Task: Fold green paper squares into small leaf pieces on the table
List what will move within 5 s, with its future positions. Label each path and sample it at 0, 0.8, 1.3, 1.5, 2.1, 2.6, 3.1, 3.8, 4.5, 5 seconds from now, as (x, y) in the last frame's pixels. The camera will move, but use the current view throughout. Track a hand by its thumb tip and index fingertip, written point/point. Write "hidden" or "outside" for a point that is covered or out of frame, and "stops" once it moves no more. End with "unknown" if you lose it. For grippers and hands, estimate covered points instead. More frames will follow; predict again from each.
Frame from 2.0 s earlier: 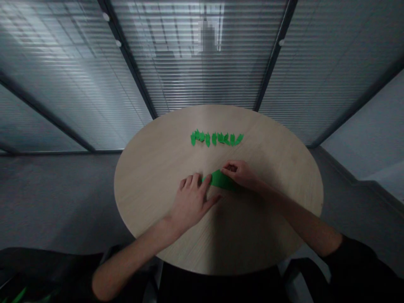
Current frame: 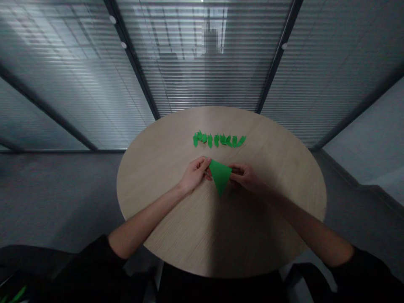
folded green paper: (220, 175) (223, 169) (223, 174) (221, 175) (223, 167) stops
left hand: (213, 158)/(212, 167) (220, 181)/(230, 169) (214, 179)/(218, 174) (211, 179)/(217, 177) (218, 173)/(219, 172) (223, 174)/(215, 158) (222, 170)/(216, 167) (223, 175)/(216, 168) (225, 178)/(221, 171) (224, 173)/(222, 173)
right hand: (224, 176)/(224, 174) (227, 174)/(226, 169) (231, 170)/(225, 167) (234, 177)/(225, 174) (227, 173)/(227, 172) (224, 172)/(226, 171) (225, 171)/(226, 174) (223, 174)/(226, 179) (225, 176)/(231, 180) (225, 172)/(225, 166)

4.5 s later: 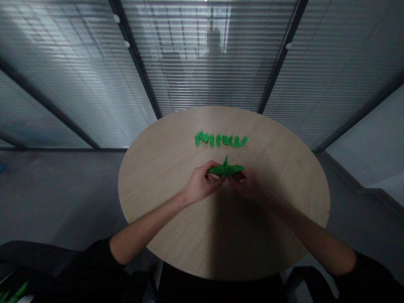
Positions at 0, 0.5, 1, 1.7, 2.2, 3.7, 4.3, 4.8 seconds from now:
left hand: (227, 180)/(222, 172) (225, 174)/(224, 174) (225, 170)/(217, 165) (224, 169)/(216, 169) (224, 166)/(224, 172) (228, 170)/(225, 175) stops
right hand: (227, 178)/(232, 182) (226, 174)/(227, 167) (226, 171)/(231, 173) (224, 172)/(227, 174) stops

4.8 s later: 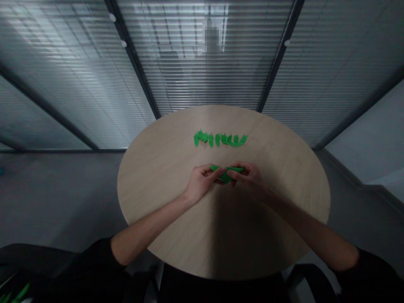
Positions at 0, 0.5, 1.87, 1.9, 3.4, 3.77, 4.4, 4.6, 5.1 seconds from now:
left hand: (227, 169)/(225, 176) (222, 162)/(226, 176) (227, 170)/(224, 173) stops
right hand: (226, 173)/(228, 173) (226, 172)/(229, 173) (223, 178)/(226, 181) (222, 178)/(225, 181) (220, 176)/(223, 181) (225, 172)/(228, 177) (231, 163)/(229, 178) (227, 171)/(227, 181) (222, 178)/(225, 181)

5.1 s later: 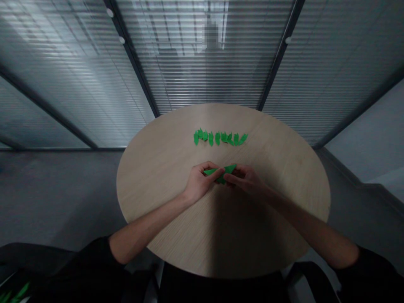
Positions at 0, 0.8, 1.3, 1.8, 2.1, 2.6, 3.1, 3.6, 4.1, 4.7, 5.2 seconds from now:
left hand: (227, 169)/(221, 174) (227, 170)/(221, 175) (227, 170)/(221, 174) (228, 170)/(222, 175) (228, 169)/(221, 174) (226, 168)/(220, 173) (229, 169)/(223, 174) (230, 171)/(224, 175) (234, 179)/(228, 179) (229, 173)/(222, 178) (218, 163)/(212, 170)
right hand: (222, 177)/(225, 180) (232, 164)/(226, 182) (222, 177)/(224, 185) (222, 176)/(225, 186) (220, 182)/(226, 189) (220, 184)/(226, 191) (223, 174)/(226, 183) (227, 171)/(229, 176) (227, 168)/(230, 177) (228, 167)/(232, 177) (229, 165)/(233, 175)

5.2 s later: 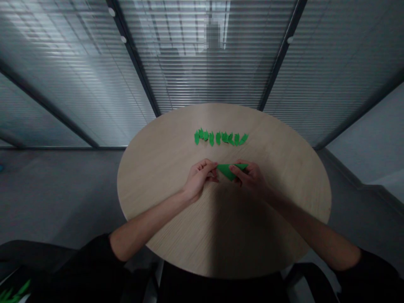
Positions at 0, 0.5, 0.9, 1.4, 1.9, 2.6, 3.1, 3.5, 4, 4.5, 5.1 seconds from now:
left hand: (219, 163)/(213, 169) (235, 180)/(226, 185) (221, 165)/(216, 171) (235, 178)/(226, 187) (231, 172)/(227, 181) (225, 166)/(221, 174) (214, 156)/(208, 165) (233, 172)/(229, 172) (228, 171)/(223, 169) (230, 173)/(224, 178) (226, 169)/(222, 172)

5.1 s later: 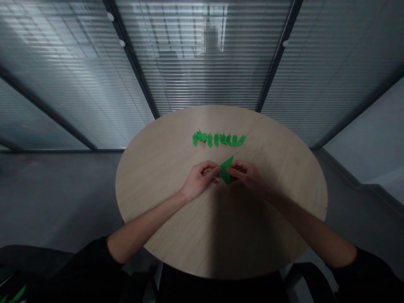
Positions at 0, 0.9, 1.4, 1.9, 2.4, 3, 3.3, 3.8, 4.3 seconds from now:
left hand: (224, 170)/(221, 173) (223, 169)/(223, 165) (222, 169)/(223, 161) (222, 169)/(222, 164) (222, 170)/(223, 165) (222, 174)/(224, 168) (222, 175)/(222, 170) stops
right hand: (225, 170)/(227, 173) (228, 168)/(230, 167) (229, 167)/(230, 164) (227, 169)/(229, 165) (228, 169)/(229, 167) (225, 172)/(228, 168) (224, 172)/(228, 169) (224, 175)/(226, 173) (221, 184)/(221, 170)

